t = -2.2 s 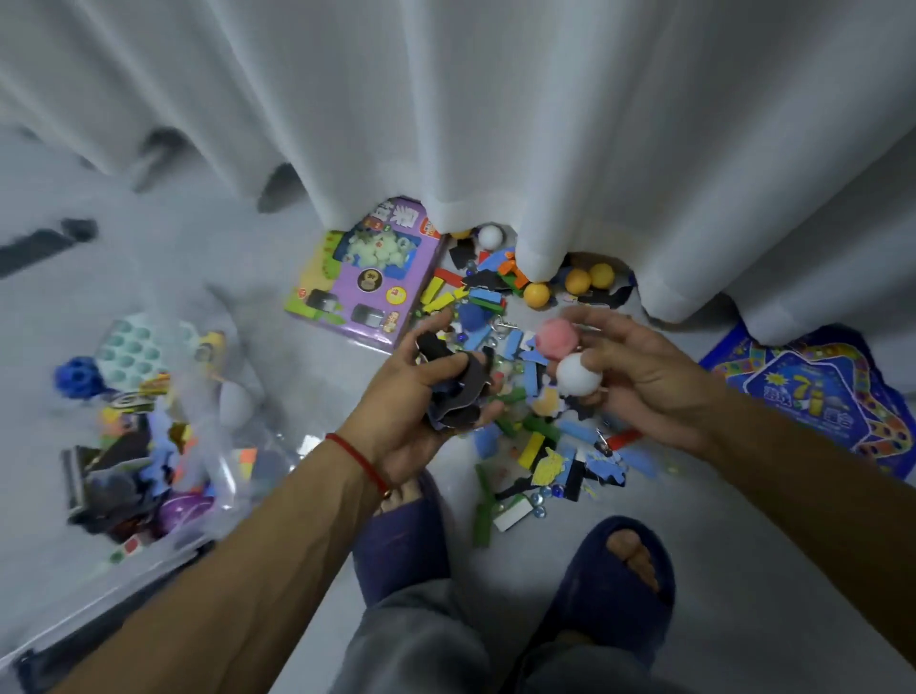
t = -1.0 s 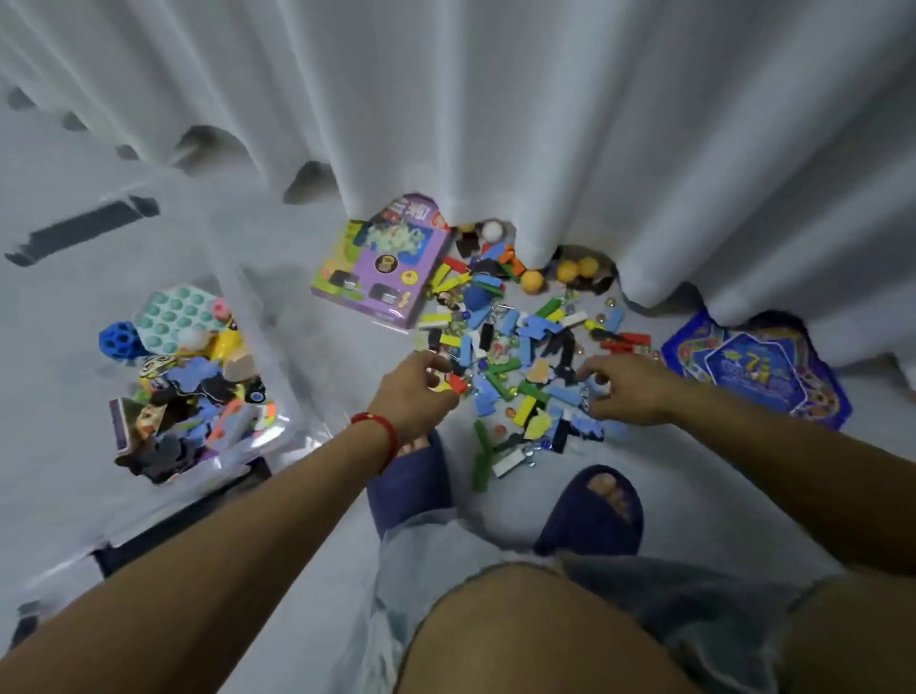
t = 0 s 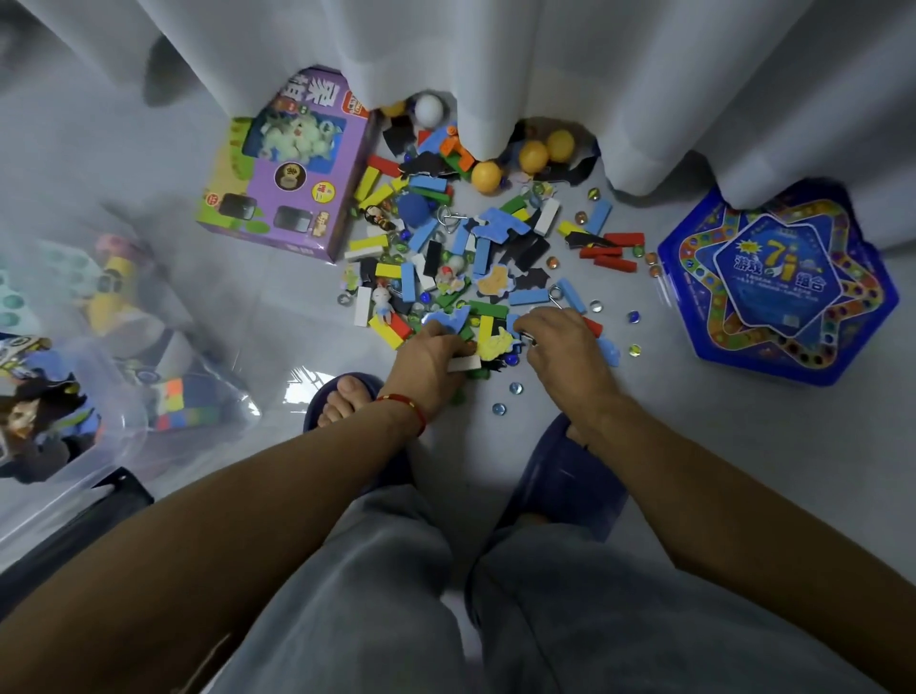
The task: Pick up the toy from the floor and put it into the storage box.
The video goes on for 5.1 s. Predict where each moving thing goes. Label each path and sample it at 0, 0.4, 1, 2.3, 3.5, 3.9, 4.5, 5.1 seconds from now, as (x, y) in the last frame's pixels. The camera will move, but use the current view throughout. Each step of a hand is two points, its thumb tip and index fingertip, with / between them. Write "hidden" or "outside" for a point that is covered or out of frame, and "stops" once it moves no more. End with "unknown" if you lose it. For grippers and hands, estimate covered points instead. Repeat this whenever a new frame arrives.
white and green blocks: (464, 363) (440, 341) outside hidden hidden hidden hidden hidden
black block: (527, 338) (530, 321) outside hidden hidden hidden hidden hidden
red and yellow blocks: (391, 331) hidden hidden (391, 326) (424, 359) (410, 343) (451, 373) (444, 379)
left hand: (465, 370)/(466, 352) (454, 355)/(450, 346) outside (411, 347)/(379, 296) (419, 353)/(412, 346) (420, 345)/(410, 347) (444, 349)/(464, 359) (445, 341)/(451, 368)
right hand: (541, 351)/(522, 330) (542, 307)/(535, 293) outside (490, 397)/(500, 362) (588, 330)/(573, 351) (543, 383)/(572, 360) (570, 334)/(561, 371) (540, 349)/(569, 334)

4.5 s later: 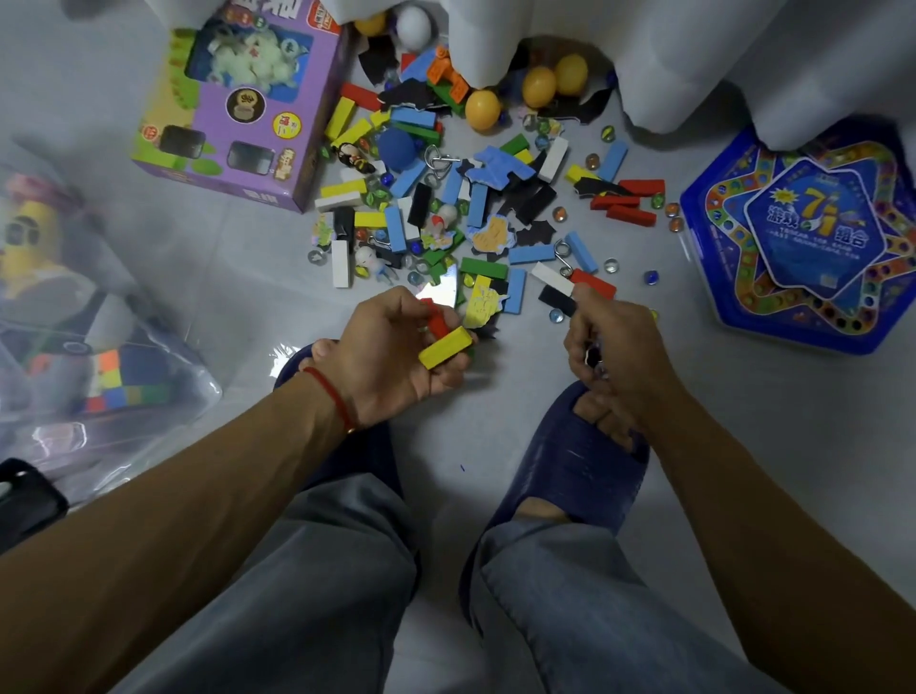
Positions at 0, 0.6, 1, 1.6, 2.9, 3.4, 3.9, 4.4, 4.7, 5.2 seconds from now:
red and yellow blocks: (444, 341) (435, 348) (435, 337) outside hidden hidden hidden hidden hidden hidden
black block with marbles: (557, 299) (555, 312) (541, 303) outside hidden hidden hidden hidden hidden hidden
green block with small pieces: (453, 348) (453, 348) (453, 348) (453, 348) (460, 340) (460, 343) (458, 320) (390, 344) outside outside
small blue puzzle piece: (613, 315) (613, 315) (613, 315) (613, 315) (613, 315) (606, 320) (588, 338) (527, 313) (133, 304) outside
left hand: (435, 312)/(459, 324) (436, 303)/(444, 334) (421, 287)/(456, 309) outside (466, 358)/(471, 292) (462, 353)/(457, 312) (446, 332)/(450, 322) (407, 309)/(435, 311) outside outside
right hand: (583, 294)/(572, 338) (546, 315)/(578, 297) (544, 301)/(535, 320) outside (599, 326)/(629, 285) (603, 325)/(614, 320) (566, 298)/(557, 316) (495, 291)/(483, 294) (40, 271)/(26, 287) outside

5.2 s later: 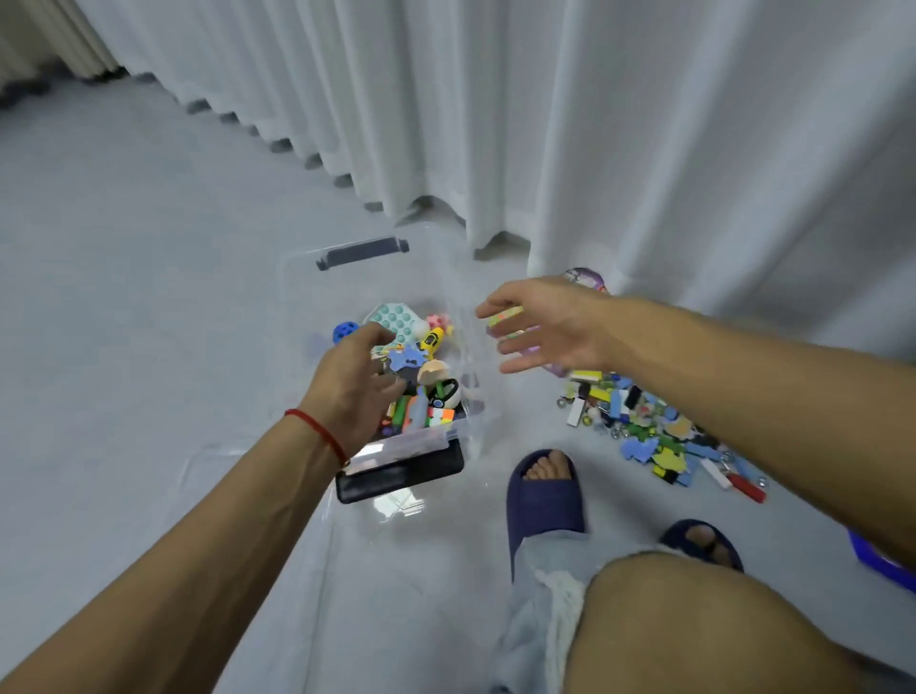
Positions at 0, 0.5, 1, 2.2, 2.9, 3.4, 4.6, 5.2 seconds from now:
handful of orange, blue and black puzzle pieces: (678, 426) (678, 426) (672, 433) (723, 426) (511, 368) (402, 369) hidden hidden
pair of orange balls: (735, 359) (735, 359) (735, 359) (735, 359) (735, 359) (735, 359) (722, 359) (703, 380)
left hand: (397, 341)/(399, 346) (624, 411)/(618, 386) (636, 429)/(629, 386) (629, 451)/(632, 450) (499, 337)/(527, 339) (353, 365)/(353, 363) (687, 373)/(695, 338) (681, 365)/(699, 350)
right hand: (489, 306)/(480, 321) (730, 446)/(732, 424) (663, 400)/(679, 373) (719, 396)/(727, 384) (498, 332)/(491, 307) (404, 299)/(407, 311) (703, 373)/(715, 344) (706, 384)/(710, 364)

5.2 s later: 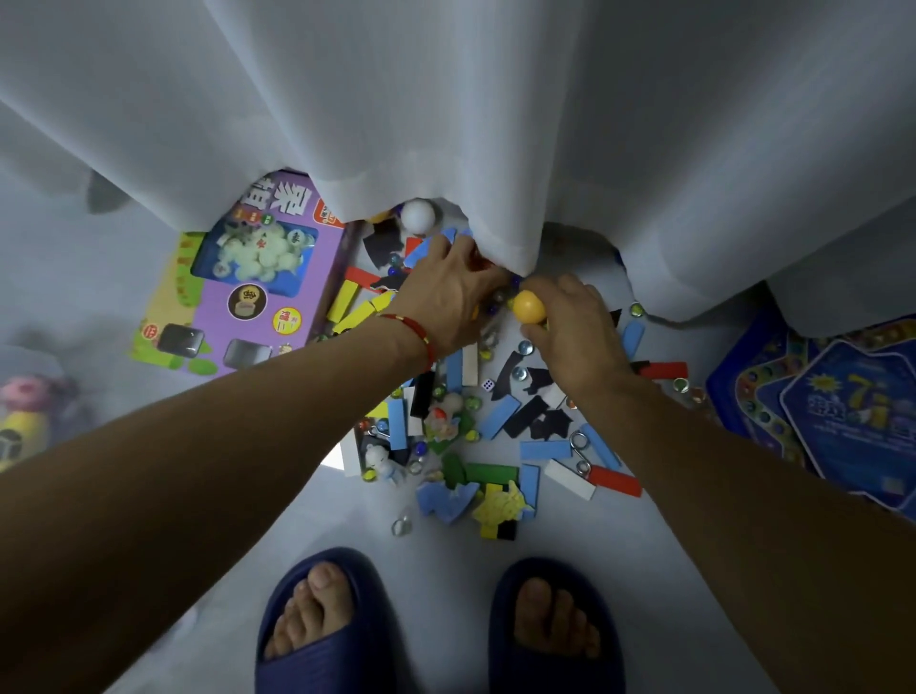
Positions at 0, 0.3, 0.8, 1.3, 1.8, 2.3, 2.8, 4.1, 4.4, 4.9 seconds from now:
orange ball and orange toy: (479, 303) (483, 302) outside hidden hidden hidden hidden hidden hidden hidden
pair of orange balls: (530, 306) (566, 290) (331, 291) outside outside stops
black puzzle piece with orange ball: (382, 242) (382, 242) hidden hidden hidden (382, 245) (395, 249) (301, 327) outside outside
white ball with blue puzzle piece: (418, 216) (418, 216) (418, 216) (418, 216) (418, 216) (418, 216) (436, 228) (370, 279) outside hidden
left hand: (484, 307)/(505, 268) (471, 309)/(504, 279) outside unknown
right hand: (528, 324)/(527, 287) (541, 314)/(554, 284) outside unknown

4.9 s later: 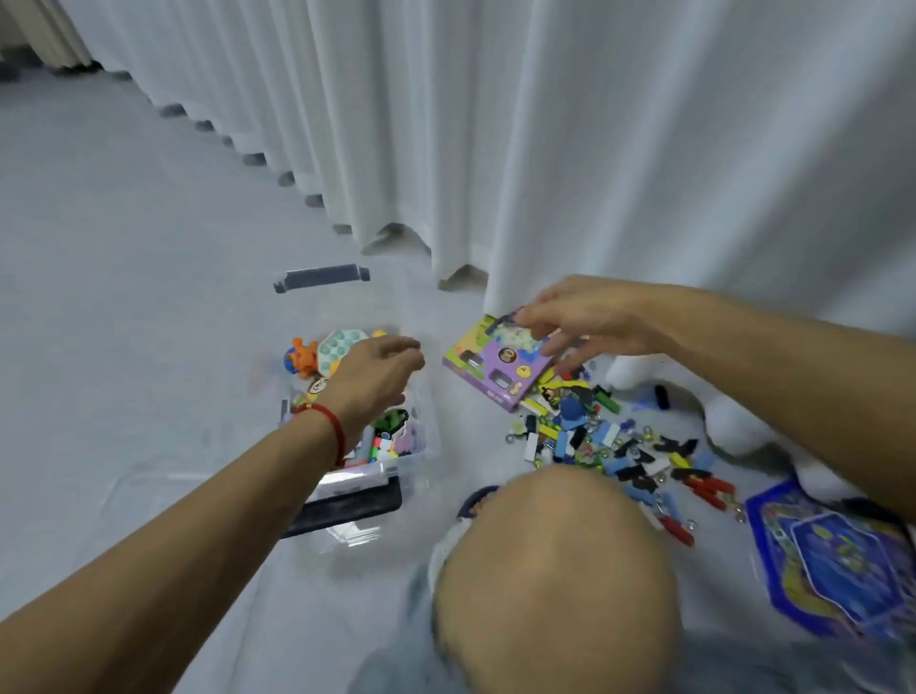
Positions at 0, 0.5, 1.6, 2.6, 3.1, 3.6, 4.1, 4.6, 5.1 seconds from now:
black puzzle piece with orange ball: (346, 401) (319, 457) stops
blue puzzle piece with black back: (581, 496) (581, 496) (585, 496) (577, 478) (586, 477) (512, 416) (296, 444) hidden hidden
red, blue and white blocks: (676, 529) (676, 529) (688, 534) (655, 544) (645, 539) (618, 454) (477, 453) (336, 453) (336, 453)
left hand: (418, 358)/(428, 348) (591, 468)/(587, 447) (571, 514)/(581, 488) (569, 493)/(577, 487) (578, 495)/(589, 493) (507, 421)/(517, 425) (292, 367)/(299, 372) (548, 403)/(558, 393) (608, 470)/(615, 460)
right hand: (516, 321)/(526, 327) (721, 534)/(725, 505) (689, 520)/(695, 516) (645, 521)/(673, 500) (641, 527)/(663, 531) (611, 428)/(623, 438) (353, 339)/(365, 356) (737, 394)/(734, 405) (720, 512)/(745, 487)

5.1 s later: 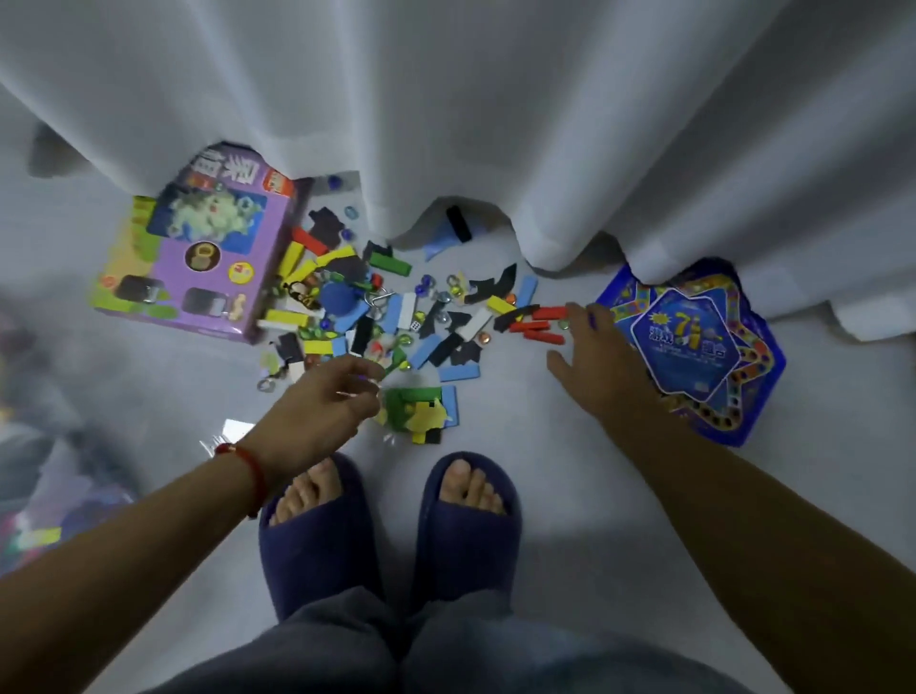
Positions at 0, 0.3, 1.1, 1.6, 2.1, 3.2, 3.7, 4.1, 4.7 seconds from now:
bunch of red blocks: (541, 323) (536, 323) (449, 380) (435, 372) (363, 376) outside hidden hidden hidden
orange marble: (581, 339) (581, 339) (581, 339) (572, 341) (508, 402) hidden hidden hidden hidden
small white toy and white block: (312, 384) (312, 384) (312, 384) (312, 384) (312, 384) (312, 384) (323, 388) (331, 392) (334, 410)
yellow puzzle piece and green block: (424, 412) (424, 412) (424, 412) (424, 412) (424, 412) (424, 412) (424, 412) (419, 410) (422, 378)
left hand: (381, 397)/(388, 375) (422, 359)/(435, 339) (455, 333)/(477, 347) (430, 332)/(459, 344) (340, 329)/(374, 336) (17, 419)/(27, 366) (363, 408)/(321, 336) (353, 401)/(332, 371) (350, 402)/(339, 387)
right hand: (549, 353)/(570, 308) (527, 350)/(549, 308) (499, 353)/(506, 336) (569, 351)/(571, 327) (480, 388)/(476, 392) (374, 273)/(391, 283) (405, 428)/(392, 335) (402, 437)/(409, 380) (431, 413)/(415, 374)

